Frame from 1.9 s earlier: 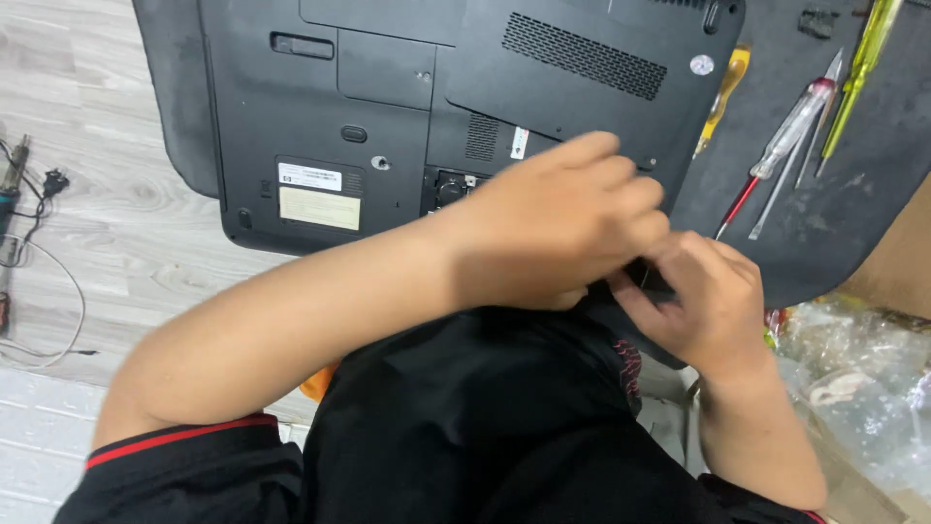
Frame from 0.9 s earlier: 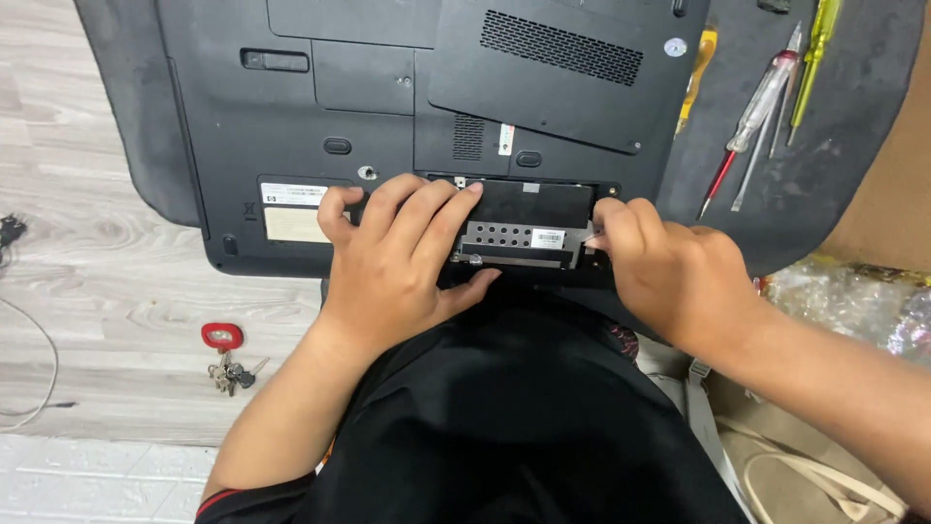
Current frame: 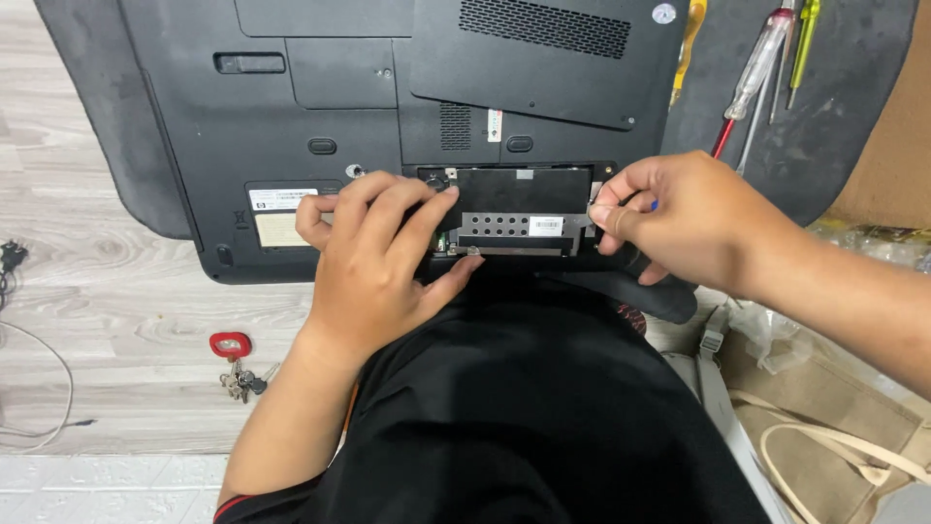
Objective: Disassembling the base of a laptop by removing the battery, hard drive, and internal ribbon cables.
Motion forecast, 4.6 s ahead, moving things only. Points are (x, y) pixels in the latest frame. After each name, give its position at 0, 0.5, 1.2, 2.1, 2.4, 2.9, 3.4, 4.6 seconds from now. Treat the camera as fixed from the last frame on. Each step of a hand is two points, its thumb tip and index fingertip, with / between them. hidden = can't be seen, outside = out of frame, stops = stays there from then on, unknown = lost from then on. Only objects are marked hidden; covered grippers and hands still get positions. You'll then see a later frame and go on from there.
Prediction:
hard drive in metal caddy: (518, 211) (515, 210) (484, 219) (514, 206) (532, 202) stops
black precision screwdriver with white collar: (640, 256) hidden hidden hidden (691, 181) (679, 192) (686, 199) (674, 229)
left hand: (485, 246)/(450, 197) (414, 248)/(425, 199) (388, 227)/(358, 179) (408, 221)/(378, 179) (538, 266)/(550, 224) (560, 244)/(577, 209) (554, 273)/(560, 216) (506, 244)/(475, 205)
right hand: (600, 209)/(595, 232) (608, 197)/(627, 194) (529, 271)/(471, 186) (592, 221)/(586, 181) (606, 210)/(655, 197) (606, 203)/(651, 208) (612, 209)/(666, 181) (602, 237)/(629, 205)

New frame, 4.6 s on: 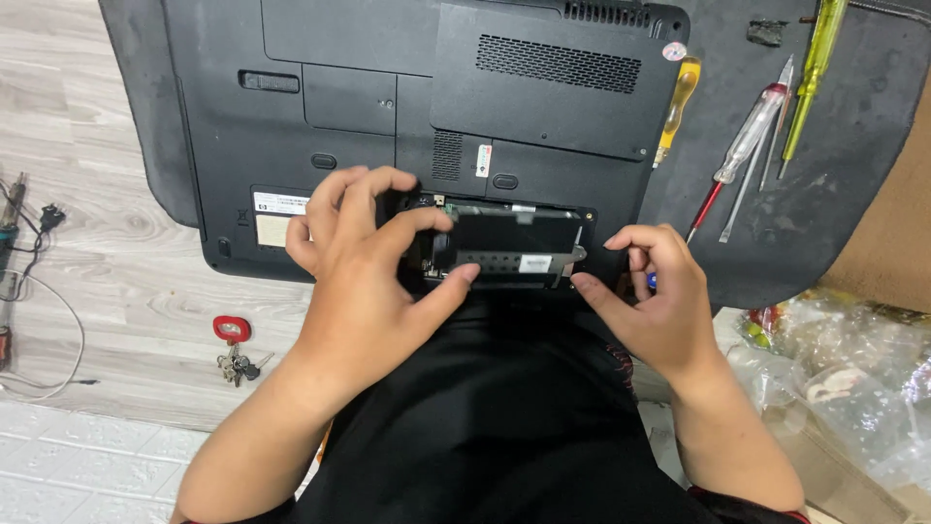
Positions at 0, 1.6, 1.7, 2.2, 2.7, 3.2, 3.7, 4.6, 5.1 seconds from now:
hard drive in metal caddy: (512, 243) (807, 196) (798, 192) (821, 191) (780, 158) stops
black precision screwdriver with white collar: (650, 281) hidden hidden hidden (748, 365) (597, 264) (604, 270) (597, 276) (594, 274)
right hand: (581, 278)/(611, 251) (762, 219)/(787, 205) (753, 215)/(791, 200) (828, 260)/(865, 288) (820, 374)/(834, 393) (625, 292)/(643, 300) (625, 314)/(667, 311) (621, 298)/(641, 312) (624, 293)/(641, 309)

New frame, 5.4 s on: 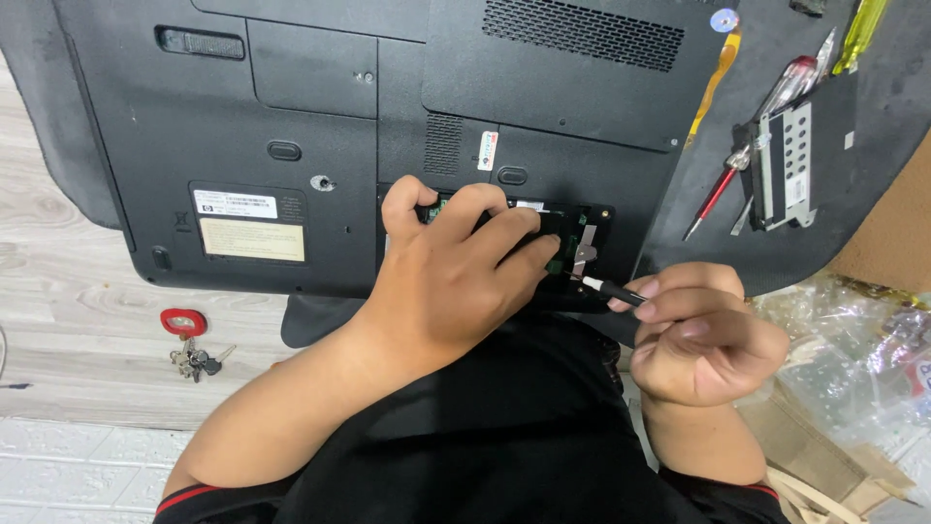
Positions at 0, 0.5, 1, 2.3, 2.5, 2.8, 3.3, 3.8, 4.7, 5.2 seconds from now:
black precision screwdriver with white collar: (623, 294) (633, 296) (626, 292) (512, 230) (506, 228) (500, 226) (479, 217) (484, 221) (495, 248) (520, 273)
left hand: (535, 236)/(543, 246) (529, 236)/(532, 270) (276, 169)/(272, 186) (290, 177)/(274, 186) (285, 178)/(271, 188) (287, 173)/(270, 187) (285, 175)/(275, 188) (292, 173)/(279, 184) (285, 163)/(277, 176) (283, 159)/(274, 176)
right hand: (660, 333)/(697, 332) (704, 319)/(712, 322) (713, 310)/(718, 305) (564, 282)/(529, 277) (564, 287)/(515, 282) (558, 281)/(516, 283) (512, 262)/(500, 264) (520, 269)/(504, 271) (529, 272)/(527, 289) (548, 303)/(563, 311)

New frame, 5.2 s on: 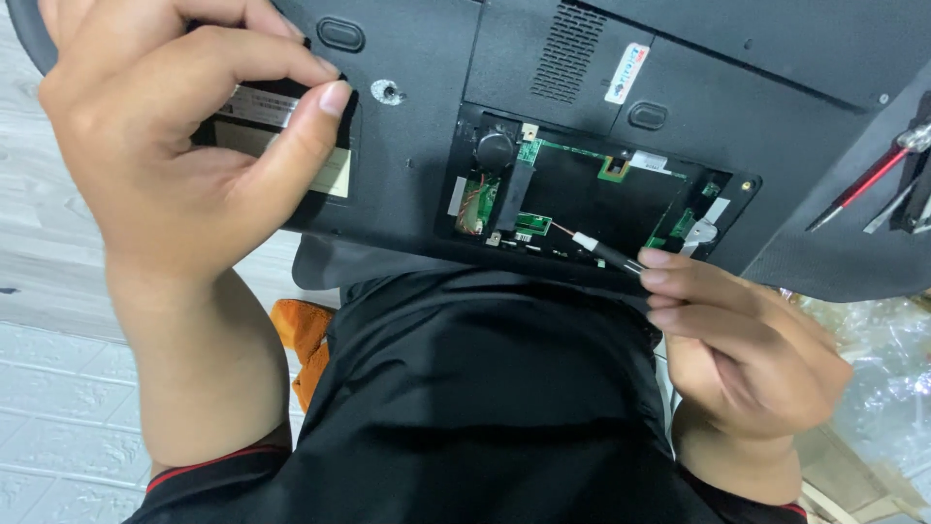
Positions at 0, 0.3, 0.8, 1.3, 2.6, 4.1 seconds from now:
black precision screwdriver with white collar: (611, 255) (589, 251) (566, 255) (556, 260) (611, 237) (751, 228)
left hand: (328, 59)/(314, 83) (327, 60)/(317, 81) (317, 54)/(306, 82) (315, 58)/(309, 83) (568, 230)/(544, 157) (381, 125)/(366, 141)
right hand: (644, 299)/(662, 311) (617, 295)/(618, 314) (603, 292)/(607, 316) (581, 293)/(580, 316) (670, 261)/(634, 274) (779, 243)/(806, 270)

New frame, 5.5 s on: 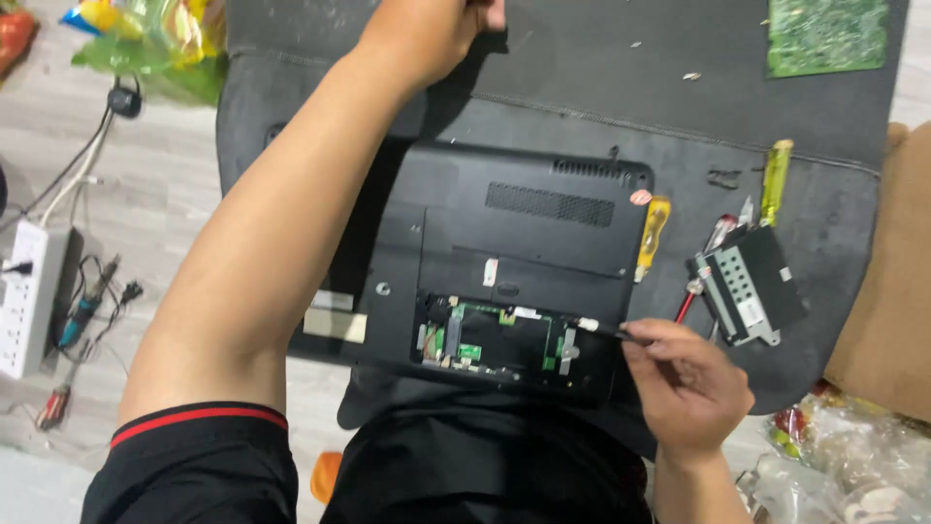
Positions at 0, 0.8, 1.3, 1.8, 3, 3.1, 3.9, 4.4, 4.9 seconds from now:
black precision screwdriver with white collar: (611, 330) (599, 320) (542, 344) (485, 343) (499, 346) (499, 345) (490, 315) (478, 321) (496, 343)
right hand: (630, 343)/(649, 350) (616, 336)/(635, 335) (576, 353)/(570, 359) (534, 353)/(512, 351) (526, 348)/(511, 344) (525, 346)/(511, 343) (503, 328)/(502, 327) (483, 335)/(491, 339) (510, 356)/(510, 356)

